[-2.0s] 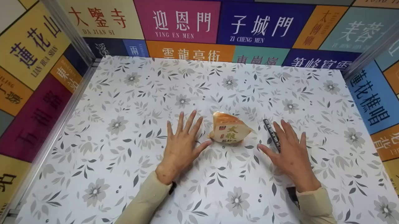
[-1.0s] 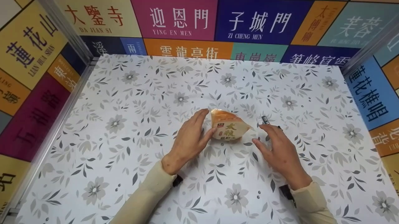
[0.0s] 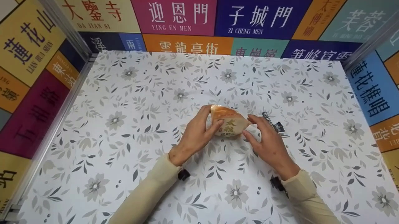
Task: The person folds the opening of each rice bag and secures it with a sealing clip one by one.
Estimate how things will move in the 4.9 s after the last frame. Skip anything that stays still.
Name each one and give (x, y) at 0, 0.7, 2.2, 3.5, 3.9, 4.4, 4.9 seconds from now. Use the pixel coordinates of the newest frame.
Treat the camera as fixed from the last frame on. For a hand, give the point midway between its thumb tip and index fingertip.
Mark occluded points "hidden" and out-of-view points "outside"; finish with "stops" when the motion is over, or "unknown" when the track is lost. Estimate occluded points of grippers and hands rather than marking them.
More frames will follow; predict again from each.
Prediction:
left hand: (225, 110) (230, 112) (242, 112) stops

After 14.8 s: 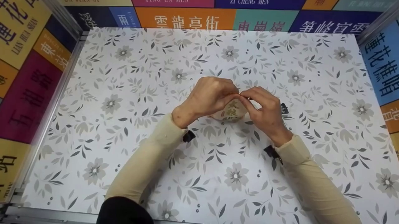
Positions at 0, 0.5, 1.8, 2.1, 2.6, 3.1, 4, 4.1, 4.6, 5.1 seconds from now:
right hand: (242, 94) (243, 96) (250, 102) (252, 102) (254, 104) (254, 104) (255, 104) (254, 104) (245, 98) (242, 97)

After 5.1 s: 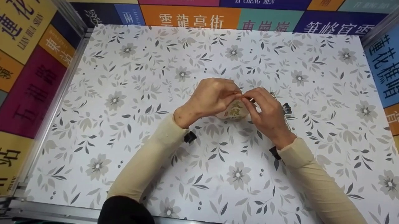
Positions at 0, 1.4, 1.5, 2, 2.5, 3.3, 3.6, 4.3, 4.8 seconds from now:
right hand: (247, 96) (250, 98) (250, 98) (253, 100) (256, 101) (257, 102) (257, 102) (259, 100) (276, 91)

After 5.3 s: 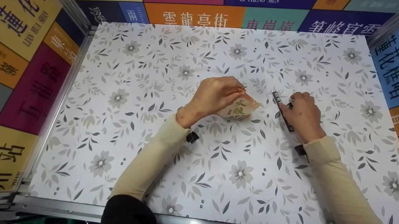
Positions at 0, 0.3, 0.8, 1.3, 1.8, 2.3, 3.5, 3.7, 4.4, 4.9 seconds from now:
black and white sealing clip: (283, 111) (283, 112) (284, 112) (283, 111) (280, 113) (278, 102) (269, 106) (269, 106) (267, 105) (261, 105)
right hand: (289, 99) (289, 103) (290, 101) (290, 101) (286, 104) (285, 98) (278, 104) (277, 105) (274, 103) (269, 101)

